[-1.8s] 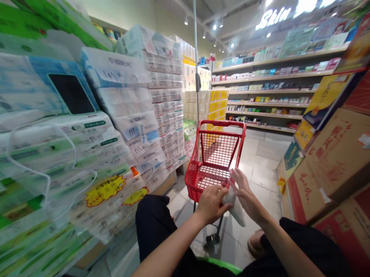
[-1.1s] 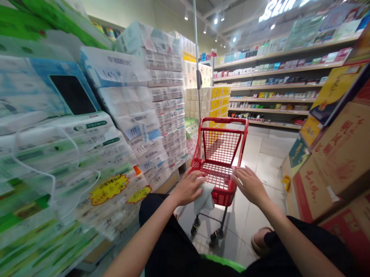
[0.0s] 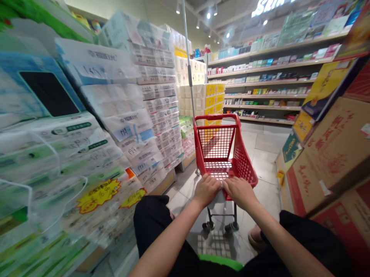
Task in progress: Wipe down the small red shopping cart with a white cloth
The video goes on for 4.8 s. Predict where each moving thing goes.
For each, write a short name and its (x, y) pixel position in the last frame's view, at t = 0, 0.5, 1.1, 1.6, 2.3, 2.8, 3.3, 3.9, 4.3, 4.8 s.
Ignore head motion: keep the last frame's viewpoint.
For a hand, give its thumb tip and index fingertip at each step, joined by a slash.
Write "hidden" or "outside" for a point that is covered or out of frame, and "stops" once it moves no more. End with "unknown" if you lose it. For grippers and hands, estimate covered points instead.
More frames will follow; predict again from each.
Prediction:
white cloth: (217, 198) (219, 200) (209, 179) (219, 185) (189, 156) (223, 189) (200, 164) (200, 161) (216, 179) (210, 176)
left hand: (221, 187)/(218, 186) (226, 196)/(227, 191) (213, 170)/(213, 168) (220, 181)/(221, 174) (191, 154)/(193, 150) (222, 189)/(227, 179) (199, 165)/(203, 160) (199, 168)/(204, 163) (215, 182)/(218, 178) (209, 175)/(212, 173)
right hand: (226, 181)/(229, 187) (239, 186)/(232, 182) (236, 181)/(236, 186) (234, 186)/(236, 193) (227, 185)/(230, 190) (228, 186)/(231, 191) (224, 184)/(225, 184) (225, 184)/(227, 184) stops

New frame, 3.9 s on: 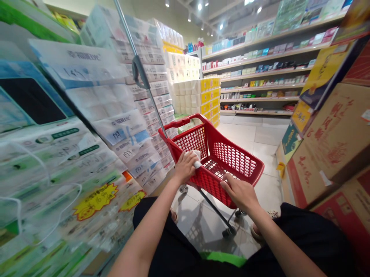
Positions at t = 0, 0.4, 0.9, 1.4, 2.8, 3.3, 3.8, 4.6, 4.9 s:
white cloth: (197, 159) (214, 177) (207, 174) (191, 165) (225, 205) (260, 200) (230, 216) (238, 203) (226, 205)
left hand: (195, 167)/(201, 161) (213, 180)/(216, 175) (206, 173)/(209, 170) (199, 169)/(203, 166) (209, 168)/(208, 174) (209, 167)/(207, 174) (206, 166)/(206, 172) stops
right hand: (223, 182)/(226, 181) (223, 182)/(224, 180) (224, 183)/(226, 181) (221, 182)/(222, 177) (228, 198)/(225, 190) (259, 193)/(250, 185) (236, 206)/(230, 194) (239, 192)/(233, 185) (223, 189)/(221, 182)

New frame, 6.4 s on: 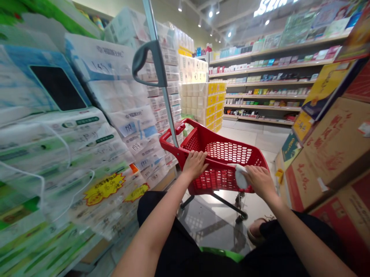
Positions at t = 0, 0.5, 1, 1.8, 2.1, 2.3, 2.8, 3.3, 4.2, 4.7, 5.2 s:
white cloth: (241, 177) (222, 170) (217, 169) (188, 152) (215, 164) (218, 169) (192, 153) (217, 164) (215, 175) (208, 180) (210, 177)
left hand: (208, 164)/(208, 154) (214, 163)/(217, 152) (207, 161)/(214, 155) (186, 152)/(190, 148) (215, 166)/(215, 160) (215, 169)/(221, 162) (191, 156)/(193, 150) (216, 166)/(218, 161) (214, 183)/(219, 176) (229, 189)/(232, 171) (203, 172)/(205, 170)
right hand: (243, 173)/(245, 171) (224, 166)/(226, 165) (246, 173)/(248, 170) (240, 172)/(248, 175) (239, 173)/(247, 176) (240, 173)/(247, 176) (240, 174)/(247, 177) (236, 178)/(238, 165) (237, 177)/(240, 174) (227, 178)/(229, 173) (225, 176)/(222, 170)

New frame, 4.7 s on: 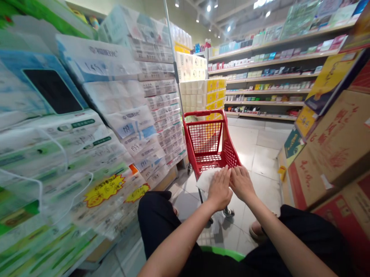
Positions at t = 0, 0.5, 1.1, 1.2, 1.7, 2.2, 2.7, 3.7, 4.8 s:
white cloth: (208, 180) (209, 177) (215, 168) (214, 166) (215, 164) (218, 185) (201, 180) (207, 176) (199, 175)
left hand: (229, 189)/(232, 171) (203, 172)/(204, 170) (209, 166)/(211, 160) (211, 172)/(211, 159) (201, 166)/(207, 157) (219, 176)/(220, 167) (200, 170)/(195, 171) (212, 181)/(206, 177) (203, 177)/(200, 177)
right hand: (228, 177)/(229, 173) (225, 175)/(222, 170) (222, 171)/(218, 162) (225, 168)/(220, 160) (225, 171)/(215, 158) (232, 169)/(226, 165) (224, 175)/(223, 173) (220, 183)/(218, 171) (219, 186)/(217, 174)

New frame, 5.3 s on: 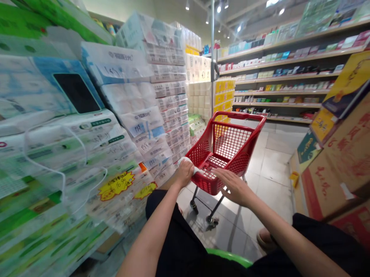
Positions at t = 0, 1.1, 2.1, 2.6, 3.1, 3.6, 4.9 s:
small red shopping cart: (223, 158) (233, 159) (229, 159) (227, 160) (226, 160) (230, 158) (231, 157)
white cloth: (188, 164) (204, 180) (189, 164) (215, 162) (197, 162) (211, 164) (236, 159)
left hand: (193, 166)/(195, 170) (217, 184)/(217, 178) (201, 163)/(199, 165) (218, 162)/(217, 159) (210, 162)/(209, 160) (213, 165)/(215, 159) (203, 173)/(199, 169)
right hand: (223, 186)/(215, 170) (229, 177)/(234, 169) (239, 159)/(243, 154) (236, 161)/(239, 155) (233, 160)/(237, 154) (241, 161)/(244, 153) (237, 162)/(236, 155)

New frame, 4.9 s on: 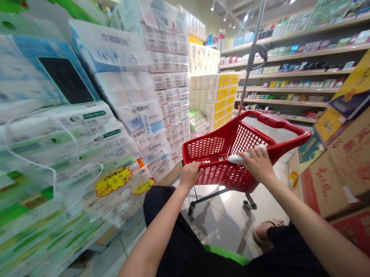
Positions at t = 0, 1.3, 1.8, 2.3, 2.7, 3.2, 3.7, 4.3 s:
small red shopping cart: (234, 157) (240, 160) (240, 158) (237, 159) (230, 159) (224, 157) stops
white cloth: (238, 159) (231, 176) (235, 178) (240, 181) (248, 183) (238, 183) (266, 180) (247, 168)
left hand: (203, 172)/(200, 168) (217, 190)/(220, 167) (217, 181)/(213, 168) (234, 187)/(230, 170) (227, 191)/(230, 177) (235, 190)/(235, 174) (225, 170)/(226, 160) (232, 167)/(231, 161)
right hand: (239, 162)/(238, 155) (234, 174)/(232, 172) (236, 176)/(236, 174) (232, 183)/(237, 183) (246, 185)/(248, 182) (233, 186)/(235, 182) (261, 188)/(260, 182) (240, 168)/(243, 168)

